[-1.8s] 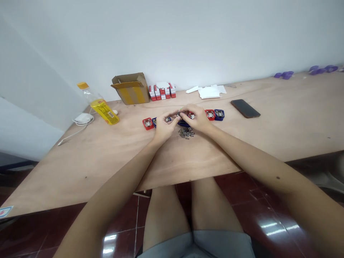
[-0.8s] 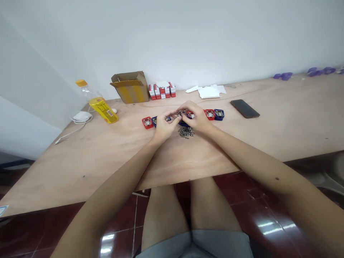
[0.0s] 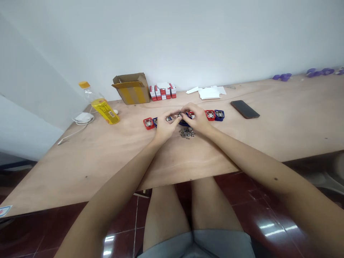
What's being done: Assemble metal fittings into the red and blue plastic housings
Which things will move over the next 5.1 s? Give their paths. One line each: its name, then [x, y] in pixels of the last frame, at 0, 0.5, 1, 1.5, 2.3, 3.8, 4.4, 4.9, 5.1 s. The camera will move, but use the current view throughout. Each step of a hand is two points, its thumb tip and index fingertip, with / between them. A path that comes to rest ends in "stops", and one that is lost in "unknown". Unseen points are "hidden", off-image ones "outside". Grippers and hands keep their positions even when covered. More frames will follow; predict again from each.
blue plastic housing with metal fitting: [183, 121] [183, 119] [169, 125] [177, 141] [181, 139] [185, 130] [185, 127] stops
left hand: [183, 117]/[181, 111] [182, 116]/[179, 109] [171, 112]/[171, 112] [183, 130]/[184, 128] [185, 131]/[185, 125] [182, 123]/[181, 116] [184, 121]/[179, 116] stops
right hand: [183, 113]/[182, 113] [185, 112]/[182, 111] [187, 123]/[184, 126] [188, 130]/[186, 134] [185, 132]/[178, 123] [181, 120]/[182, 122] [181, 120]/[181, 118] [184, 117]/[180, 116] [183, 117]/[180, 115]

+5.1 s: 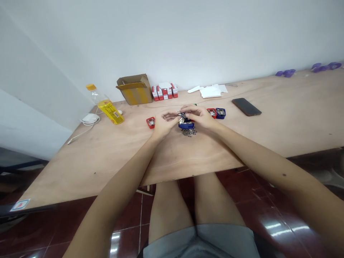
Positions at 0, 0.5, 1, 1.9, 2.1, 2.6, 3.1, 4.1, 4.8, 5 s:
right hand: [185, 116]/[181, 113] [184, 115]/[181, 114] [185, 113]/[181, 114] [182, 119]/[182, 117] [182, 117]/[182, 116] [182, 118]/[182, 114] [183, 119]/[181, 111] [183, 119]/[180, 107] stops

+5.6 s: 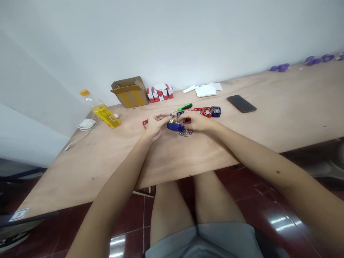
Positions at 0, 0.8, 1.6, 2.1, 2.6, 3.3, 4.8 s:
blue plastic housing with metal fitting: [175, 125] [181, 137] [182, 137] [173, 123] [177, 118] [171, 122] [175, 117]
left hand: [173, 117]/[171, 116] [184, 128]/[180, 125] [184, 130]/[176, 122] [171, 115]/[169, 114] [181, 125]/[175, 114] [175, 126]/[175, 122] [172, 123]/[168, 109]
right hand: [183, 126]/[177, 125] [184, 129]/[181, 126] [184, 130]/[177, 123] [182, 130]/[178, 124] [177, 124]/[177, 115] [189, 115]/[184, 118] [181, 117]/[181, 116]

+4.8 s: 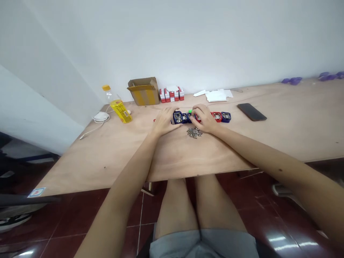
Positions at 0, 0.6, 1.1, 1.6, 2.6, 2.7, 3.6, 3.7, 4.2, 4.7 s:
blue plastic housing with metal fitting: [177, 117] [184, 119] [189, 121] [191, 125] [190, 121] stops
left hand: [182, 124]/[179, 110] [187, 125]/[189, 113] [194, 130]/[191, 114] [192, 116]/[188, 109] [189, 116]/[186, 109] stops
right hand: [192, 118]/[191, 117] [189, 124]/[184, 116] [194, 110]/[194, 117] [190, 112]/[187, 112] [189, 113]/[186, 113] [191, 111]/[187, 113] stops

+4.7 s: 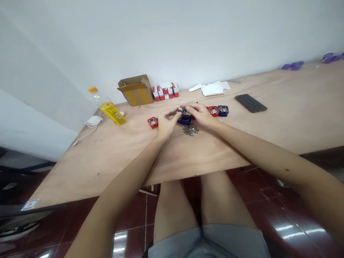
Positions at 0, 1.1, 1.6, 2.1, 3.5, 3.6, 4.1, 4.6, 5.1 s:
blue plastic housing with metal fitting: [184, 118] [185, 119] [187, 121] [187, 121] [186, 122] [186, 121] [181, 129] [186, 136] [188, 137]
left hand: [183, 112]/[180, 108] [183, 112]/[180, 109] [187, 115]/[183, 111] [187, 114]/[183, 111] [187, 115]/[183, 111] [187, 115]/[184, 111] [183, 117]/[181, 116] [189, 127]/[187, 125] [190, 128]/[186, 124]
right hand: [186, 107]/[180, 109] [186, 107]/[180, 110] [183, 112]/[183, 113] [184, 112]/[183, 112] [183, 114]/[183, 113] [183, 114]/[184, 112] [192, 127]/[190, 129] [189, 129]/[189, 125] [189, 128]/[188, 125]

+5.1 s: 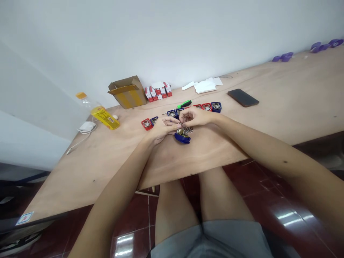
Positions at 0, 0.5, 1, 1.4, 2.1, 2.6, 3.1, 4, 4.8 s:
blue plastic housing with metal fitting: [182, 136] [182, 128] [183, 127] [182, 123] [182, 123] [182, 123] [183, 125] stops
left hand: [183, 127]/[180, 123] [180, 121]/[177, 116] [180, 121]/[177, 116] [179, 118]/[173, 114] [178, 117]/[174, 116] stops
right hand: [183, 128]/[182, 124] [177, 120]/[178, 123] [177, 119]/[178, 120] [179, 115]/[177, 114] [179, 115]/[176, 114] [180, 115]/[177, 115] [176, 115]/[178, 120] [177, 116]/[177, 114] [178, 119]/[174, 106]

